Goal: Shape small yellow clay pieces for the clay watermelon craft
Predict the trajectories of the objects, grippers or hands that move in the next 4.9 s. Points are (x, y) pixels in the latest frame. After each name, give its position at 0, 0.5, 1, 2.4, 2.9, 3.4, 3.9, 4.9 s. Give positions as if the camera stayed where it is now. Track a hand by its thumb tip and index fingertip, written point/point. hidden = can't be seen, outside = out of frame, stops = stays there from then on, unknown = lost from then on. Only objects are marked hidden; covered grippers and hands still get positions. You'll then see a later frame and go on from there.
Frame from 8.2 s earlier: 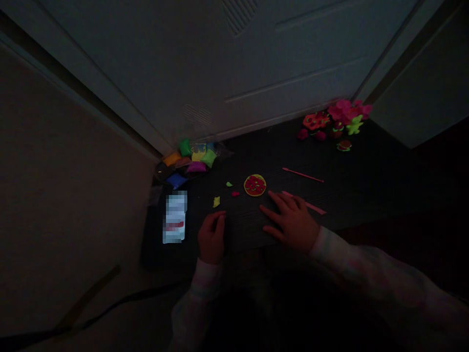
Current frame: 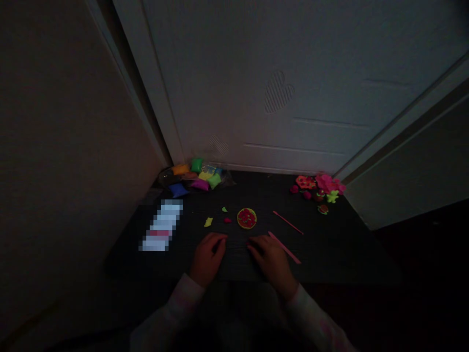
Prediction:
right hand: (250, 245)/(247, 243) (250, 254)/(250, 245) (248, 268)/(246, 248) (247, 266)/(246, 247) (247, 267)/(246, 245) (256, 250)/(253, 242) (252, 247)/(252, 248) (249, 265)/(249, 245)

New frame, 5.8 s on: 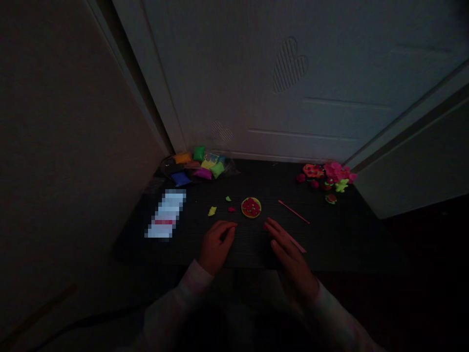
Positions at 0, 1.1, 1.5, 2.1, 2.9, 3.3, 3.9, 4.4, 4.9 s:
tiny red clay piece: hidden (264, 239) (264, 240) (265, 242) (271, 259) (273, 269) (275, 282) (274, 284) (273, 278)
left hand: (235, 228)/(240, 226) (264, 242)/(264, 237) (263, 246)/(266, 238) (262, 246)/(265, 245) (269, 264)/(271, 263) (271, 272)/(274, 272) (272, 285)/(276, 285) (273, 288)/(276, 288) (271, 284)/(277, 278)
right hand: (270, 243)/(263, 227) (267, 247)/(259, 237) (265, 247)/(259, 242) (268, 247)/(265, 244) (274, 263)/(269, 264) (272, 274)/(270, 273) (277, 288)/(278, 288) (277, 289)/(274, 291) (274, 286)/(273, 283)

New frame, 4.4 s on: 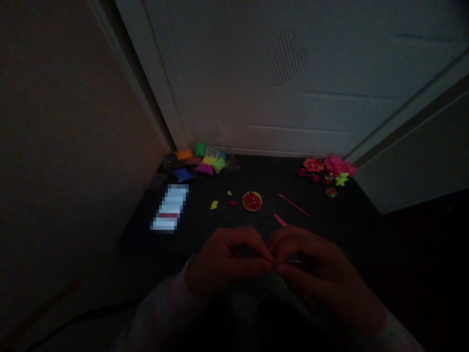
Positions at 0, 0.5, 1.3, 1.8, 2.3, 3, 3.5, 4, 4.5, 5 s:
tiny red clay piece: (273, 264) (272, 259) (271, 260) (270, 261) (269, 260) hidden hidden (262, 232) stops
left hand: (272, 268)/(275, 268) (270, 265)/(275, 259) (270, 263)/(274, 265) (269, 265)/(272, 261) (270, 270)/(270, 262) (239, 223)/(241, 224) (245, 232)/(248, 232) (253, 244)/(260, 234) stops
right hand: (276, 269)/(273, 271) (273, 266)/(272, 264) (272, 266)/(271, 264) (275, 266)/(274, 265) (275, 265)/(267, 261) (262, 233)/(258, 231) (264, 238)/(257, 236) (272, 245)/(262, 233) (266, 249)/(258, 236) (268, 249)/(263, 235)

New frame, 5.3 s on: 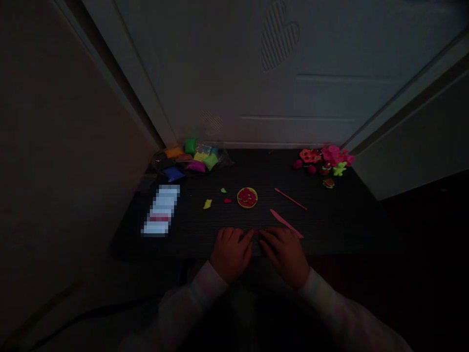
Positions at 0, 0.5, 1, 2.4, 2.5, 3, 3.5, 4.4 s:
red clay lump: (227, 200) (227, 200) (227, 201) (232, 218) (232, 218) (230, 210) (228, 207) (224, 201)
tiny red clay piece: (256, 232) (251, 230) hidden (257, 212) (259, 211) (252, 199) hidden hidden
left hand: (251, 245)/(254, 232) (248, 234)/(251, 229) (226, 205)/(230, 204) (232, 220)/(234, 215) (232, 220)/(234, 216) (230, 215)/(232, 207) (232, 207)/(234, 199) (256, 226)/(258, 223)
right hand: (263, 242)/(259, 234) (253, 233)/(252, 233) (252, 231)/(248, 228) (262, 211)/(264, 211) (266, 207)/(267, 210) (260, 209)/(258, 198) (260, 207)/(260, 197) (257, 212)/(245, 202)

